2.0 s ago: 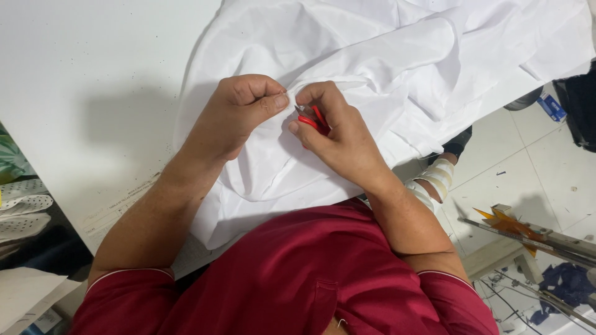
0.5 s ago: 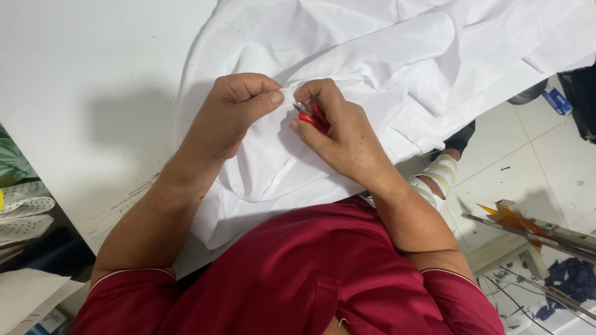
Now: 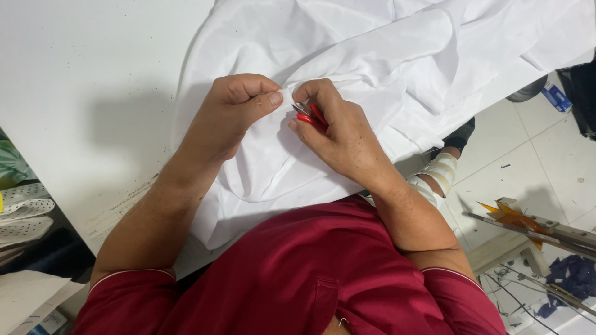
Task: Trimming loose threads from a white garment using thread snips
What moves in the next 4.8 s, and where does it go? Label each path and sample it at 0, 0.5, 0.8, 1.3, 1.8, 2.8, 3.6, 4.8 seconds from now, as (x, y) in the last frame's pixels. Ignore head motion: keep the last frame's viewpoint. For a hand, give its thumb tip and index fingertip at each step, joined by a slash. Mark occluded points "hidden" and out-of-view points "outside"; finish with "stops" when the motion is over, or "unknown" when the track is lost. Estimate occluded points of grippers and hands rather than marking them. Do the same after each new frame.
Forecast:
red thread snips: (310, 114) (308, 115) (313, 130) (314, 128) (321, 116) (314, 116) stops

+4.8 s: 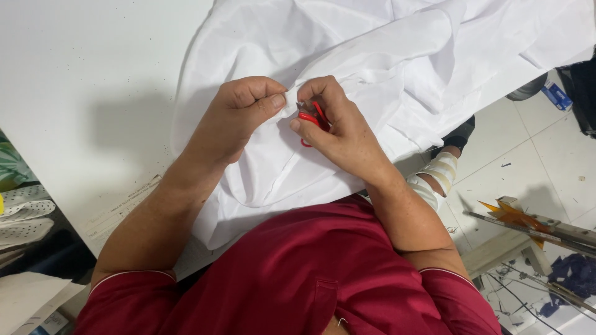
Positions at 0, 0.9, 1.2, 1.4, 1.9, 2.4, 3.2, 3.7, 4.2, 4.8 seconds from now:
red thread snips: (313, 119) (316, 124) (322, 118) (321, 115) (346, 113) (337, 100) (336, 97) (331, 95) (316, 118) (313, 116)
left hand: (283, 99)/(294, 107) (288, 103)/(295, 116) (289, 104)/(296, 116) (288, 103)/(295, 116) (284, 102)/(289, 112) (256, 103)/(272, 102) (278, 110)/(285, 107) (286, 103)/(289, 112) (284, 101)/(290, 110) (286, 103)/(296, 108)
right hand: (295, 123)/(300, 102) (300, 123)/(303, 93) (305, 124)/(309, 92) (304, 122)/(309, 93) (327, 108)/(331, 69) (319, 97)/(321, 102) (321, 92)/(318, 94) (314, 90)/(316, 87) (299, 123)/(308, 109) (297, 122)/(307, 107)

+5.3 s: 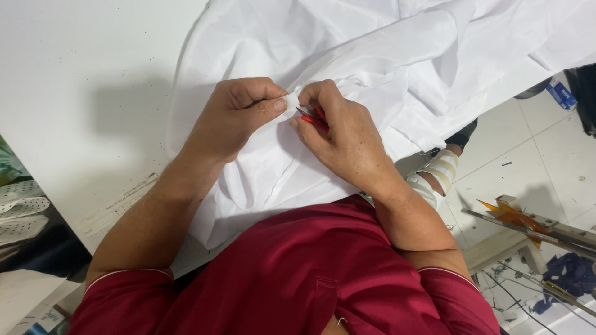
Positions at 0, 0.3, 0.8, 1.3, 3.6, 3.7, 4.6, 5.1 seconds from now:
white garment: (359, 85) (357, 85) (356, 84) (358, 86) (354, 58) (351, 59) (361, 79) (350, 88)
red thread snips: (313, 117) (311, 114) (308, 113) (310, 112) hidden hidden (365, 104) (359, 87)
left hand: (287, 104)/(296, 111) (286, 101)/(289, 116) (284, 100)/(284, 117) (287, 106)/(289, 119) (242, 90)/(261, 81) (235, 90)/(255, 78) (255, 108)/(261, 106) (274, 103)/(273, 111)
right hand: (295, 123)/(307, 107) (298, 122)/(304, 97) (298, 119)/(301, 89) (301, 116)/(302, 87) unknown

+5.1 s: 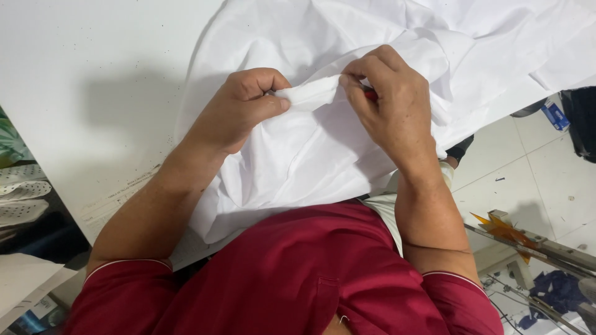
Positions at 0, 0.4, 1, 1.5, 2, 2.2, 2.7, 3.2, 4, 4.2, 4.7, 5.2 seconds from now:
red thread snips: (370, 93) (343, 144) (327, 131) (325, 123) (320, 120) (320, 118) (319, 118) (319, 118) (323, 118) (322, 117) stops
left hand: (286, 103)/(285, 111) (286, 105)/(289, 110) (284, 118)/(290, 114) (288, 112)/(294, 112) (293, 96)/(296, 108) (294, 97)/(297, 109) (295, 98)/(297, 111) (294, 99)/(295, 113) (293, 99)/(294, 113) (292, 95)/(296, 108) (294, 93)/(298, 103) (288, 92)/(302, 100)
right hand: (350, 77)/(351, 78) (317, 150)/(332, 134) (313, 127)/(311, 117) (312, 126)/(309, 104) (310, 124)/(306, 100) (309, 124)/(305, 101) (308, 123)/(304, 101) (311, 123)/(305, 102) (310, 123)/(305, 102) (309, 124)/(304, 101) (309, 123)/(308, 96) (309, 118)/(309, 93)

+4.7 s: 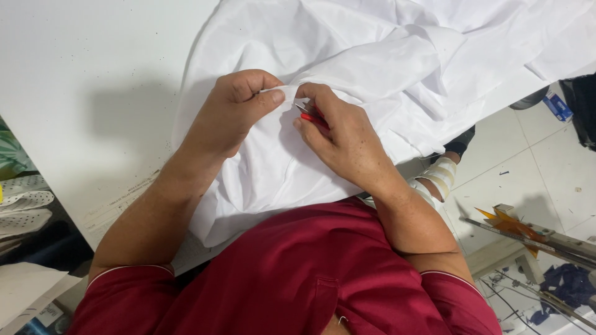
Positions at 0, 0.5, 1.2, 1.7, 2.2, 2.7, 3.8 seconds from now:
red thread snips: (312, 115) (312, 114) (311, 113) (314, 115) (312, 116) (339, 102) (355, 81)
left hand: (285, 94)/(289, 103) (279, 93)/(293, 100) (282, 94)/(295, 104) (284, 97)/(294, 107) (290, 97)/(289, 113) (275, 91)/(280, 103) (261, 103)/(275, 97)
right hand: (302, 122)/(299, 96) (302, 118)/(301, 93) (300, 117)/(299, 94) (298, 120)/(299, 99) (296, 121)/(303, 96) (318, 100)/(323, 70) (343, 78)/(344, 71)

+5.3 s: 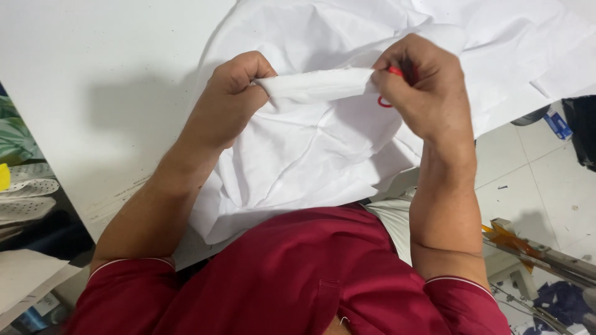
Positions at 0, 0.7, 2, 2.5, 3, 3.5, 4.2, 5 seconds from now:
red thread snips: (391, 82) (428, 71) (373, 86) (369, 86) (380, 83) (364, 97) (354, 91) (349, 96)
left hand: (257, 101)/(269, 99) (294, 99)/(294, 99) (296, 100)/(295, 100) (297, 101)/(295, 101) (299, 101)/(296, 102) (303, 105)/(303, 107) stops
right hand: (379, 76)/(379, 75) (413, 65)/(423, 48) (372, 93)/(363, 69) (367, 93)/(358, 70) (382, 87)/(371, 62) (367, 94)/(352, 80) (367, 86)/(346, 87) (363, 91)/(344, 95)

